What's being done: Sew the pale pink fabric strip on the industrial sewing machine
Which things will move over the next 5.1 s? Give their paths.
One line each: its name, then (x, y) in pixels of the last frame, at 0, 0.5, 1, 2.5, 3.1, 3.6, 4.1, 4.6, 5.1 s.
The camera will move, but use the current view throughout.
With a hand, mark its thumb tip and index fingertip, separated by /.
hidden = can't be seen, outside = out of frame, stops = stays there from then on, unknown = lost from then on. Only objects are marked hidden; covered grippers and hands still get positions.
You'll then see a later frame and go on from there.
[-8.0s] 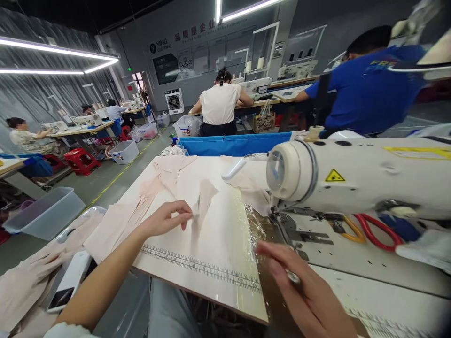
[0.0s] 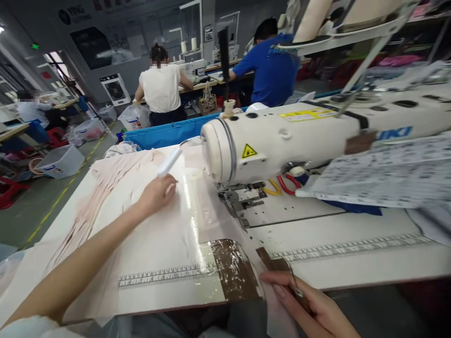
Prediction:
pale pink fabric strip: (248, 252) (257, 267) (257, 268) (257, 266) (258, 266) (262, 282) (262, 284) (235, 278) (245, 253)
wooden-handled awl: (296, 289) (302, 311) (296, 305) hidden hidden outside outside outside (270, 266)
left hand: (173, 184)/(177, 183) (226, 220)/(228, 210) (229, 224)/(232, 212) (227, 227)/(234, 215) (226, 226)/(231, 212) (225, 222)/(228, 208) (224, 221)/(228, 208) (220, 208)/(225, 204) (226, 204)/(225, 207)
right hand: (273, 286)/(259, 278) (277, 299)/(260, 286) (274, 289)/(254, 269) unknown

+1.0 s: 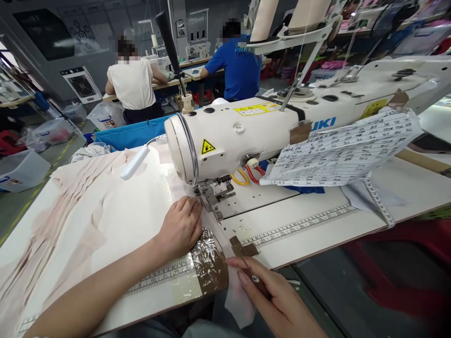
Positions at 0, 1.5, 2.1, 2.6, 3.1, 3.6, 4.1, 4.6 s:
pale pink fabric strip: (227, 255) (227, 254) (228, 253) (233, 267) (233, 270) (204, 271) (216, 244) (208, 239)
wooden-handled awl: (258, 283) hidden hidden (271, 321) (260, 319) outside (236, 252) (217, 218)
left hand: (201, 218)/(205, 206) (200, 222)/(206, 208) (199, 220)/(204, 206) (198, 217)/(202, 203) (197, 216)/(201, 202) (194, 203)/(199, 199) (198, 199)/(199, 202) (197, 198)/(198, 201)

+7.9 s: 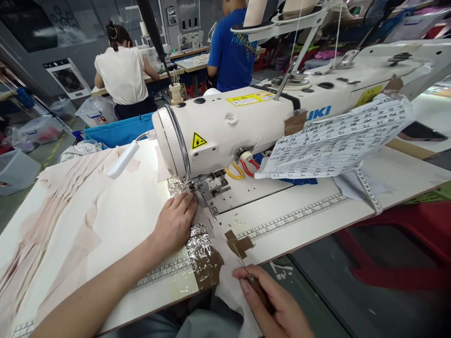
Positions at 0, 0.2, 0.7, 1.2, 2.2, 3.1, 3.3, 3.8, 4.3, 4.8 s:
pale pink fabric strip: (227, 263) (223, 265) (216, 259) (210, 251) (203, 242) (194, 229) (193, 222) stops
wooden-handled awl: (255, 284) (245, 266) (236, 252) (228, 241) (221, 230) (216, 219) (211, 213) (209, 212) stops
left hand: (187, 214)/(198, 200) (187, 208)/(196, 198) (186, 205)/(199, 199) (186, 204)/(199, 200) (187, 206)/(194, 195) (187, 192)/(191, 196) stops
right hand: (243, 278)/(235, 274) (238, 266)/(229, 260) (231, 249)/(222, 246) (225, 238)/(215, 234) (219, 228)/(210, 222) (216, 222)/(210, 214) (212, 215)/(206, 207) stops

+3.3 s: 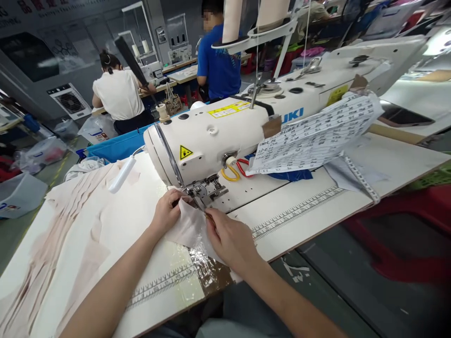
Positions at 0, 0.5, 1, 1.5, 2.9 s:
pale pink fabric strip: (193, 228) (191, 227) (191, 227) (191, 229) (215, 264)
wooden-handled awl: (210, 218) (208, 217) (208, 216) (205, 216) (240, 268)
left hand: (186, 199)/(190, 201) (187, 198)/(189, 202) (187, 197)/(188, 201) (187, 198)/(188, 200) (190, 221)/(198, 206)
right hand: (210, 220)/(205, 213) (209, 218)/(203, 211) (209, 220)/(204, 213) (208, 219)/(202, 211) (247, 270)/(231, 257)

